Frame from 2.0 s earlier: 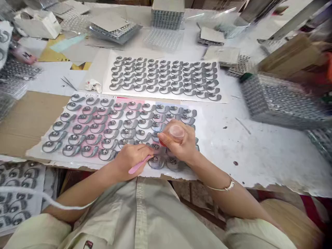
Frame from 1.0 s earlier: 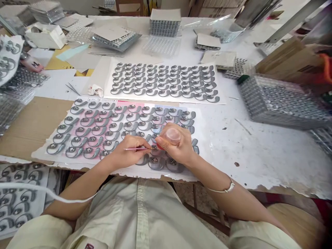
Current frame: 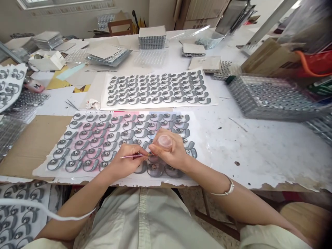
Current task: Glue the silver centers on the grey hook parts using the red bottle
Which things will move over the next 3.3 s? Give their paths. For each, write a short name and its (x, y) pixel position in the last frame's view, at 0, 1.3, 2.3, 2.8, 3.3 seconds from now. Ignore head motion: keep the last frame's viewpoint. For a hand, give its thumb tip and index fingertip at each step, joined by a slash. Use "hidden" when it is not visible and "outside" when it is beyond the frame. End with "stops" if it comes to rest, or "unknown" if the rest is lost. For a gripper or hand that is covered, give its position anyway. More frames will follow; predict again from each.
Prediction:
red glue bottle: (162, 142) (239, 104) (246, 106) (239, 106) (235, 107)
pink tweezers: (134, 156) (134, 158) hidden hidden (39, 169)
right hand: (149, 144)/(155, 147) (262, 85)/(244, 100) (265, 95)/(256, 101) (258, 93)/(245, 100) (245, 97)/(235, 104)

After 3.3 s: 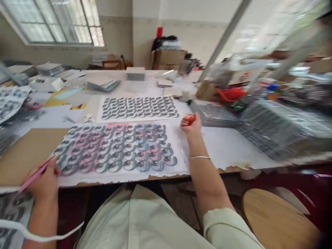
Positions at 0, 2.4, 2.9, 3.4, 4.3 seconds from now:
red glue bottle: (190, 120) (188, 137) (188, 131) (147, 121) (141, 127)
pink tweezers: (37, 174) (33, 176) (81, 162) (124, 150) (123, 159)
right hand: (194, 113)/(189, 118) (189, 124)/(191, 130) (188, 121)/(187, 128) (147, 107)/(145, 119) (135, 127)/(139, 131)

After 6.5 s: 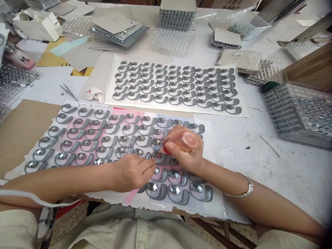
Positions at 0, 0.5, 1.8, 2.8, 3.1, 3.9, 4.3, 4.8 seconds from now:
red glue bottle: (182, 142) (184, 142) (181, 144) (186, 152) (185, 154) (182, 155) stops
pink tweezers: (139, 185) (139, 184) (139, 184) (139, 180) (140, 173) (141, 155) (140, 152) (139, 151)
left hand: (151, 170)/(155, 168) (151, 170)/(155, 167) (152, 170)/(156, 167) (152, 167)/(153, 167) (150, 164)/(153, 166) (151, 159)/(154, 162) stops
right hand: (165, 142)/(170, 144) (166, 142)/(171, 144) (165, 143)/(169, 145) (165, 151)/(171, 153) (164, 153)/(170, 155) (164, 155)/(168, 156) stops

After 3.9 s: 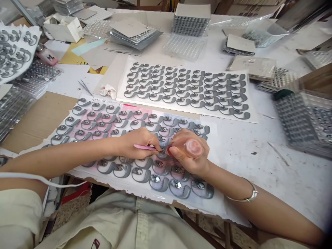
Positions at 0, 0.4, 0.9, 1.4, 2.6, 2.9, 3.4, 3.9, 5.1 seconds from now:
red glue bottle: (187, 148) (186, 148) (186, 148) (199, 135) (200, 131) (202, 122) (209, 117) (210, 118) (219, 118)
pink tweezers: (147, 148) (146, 145) (146, 144) (144, 144) (118, 110) (143, 135) (145, 140) (132, 128) (144, 144)
left hand: (156, 153)/(159, 155) (156, 152)/(158, 153) (157, 151)/(158, 153) (157, 152)/(158, 152) (135, 115)/(134, 113) (154, 137)/(156, 138) (155, 140)/(159, 141) (149, 129)/(150, 128) (159, 144)/(160, 143)
right hand: (170, 147)/(173, 148) (169, 147)/(172, 148) (169, 147)/(173, 148) (196, 124)/(192, 134) (197, 123)/(192, 133) (203, 109)/(199, 120) (210, 103)/(208, 118) (210, 103)/(207, 120) (218, 103)/(212, 115)

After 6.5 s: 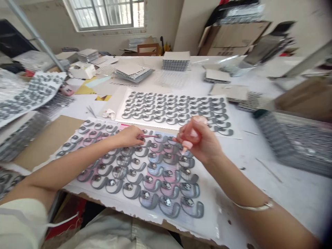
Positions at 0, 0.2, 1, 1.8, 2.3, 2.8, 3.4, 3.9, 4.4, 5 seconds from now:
red glue bottle: (193, 132) (194, 132) (192, 130) (195, 130) (211, 125) (231, 122) (246, 119) (289, 111) (314, 110) outside
pink tweezers: (146, 136) (147, 135) (145, 137) (146, 145) (153, 145) (158, 143) (173, 135) (191, 137) (195, 138) (194, 148)
left hand: (143, 143)/(140, 143) (142, 141)/(140, 141) (142, 143)/(140, 143) (142, 153)/(140, 150) (150, 151)/(146, 150) (155, 151)/(151, 149) (168, 141)/(166, 141) (184, 144)/(180, 145) (189, 146)/(186, 145) (188, 157)/(183, 154)
right hand: (190, 119)/(193, 130) (190, 118)/(192, 128) (190, 118)/(192, 130) (192, 117)/(194, 132) (215, 109)/(210, 125) (242, 101)/(230, 120) (264, 94)/(242, 113) (317, 77)/(276, 108) outside/(297, 104) outside

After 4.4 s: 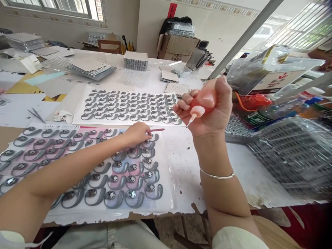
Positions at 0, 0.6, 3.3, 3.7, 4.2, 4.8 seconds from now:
red glue bottle: (205, 100) (213, 99) hidden (160, 112) (162, 114) (138, 110)
pink tweezers: (155, 130) (154, 139) (115, 116) (126, 127) (124, 121) (106, 124)
left hand: (150, 138)/(149, 137) (149, 147)/(146, 146) (121, 128)/(124, 128) (122, 134)/(122, 133) (123, 127)/(120, 129) (117, 123)/(118, 123)
right hand: (223, 73)/(199, 96) (234, 75)/(212, 92) unknown

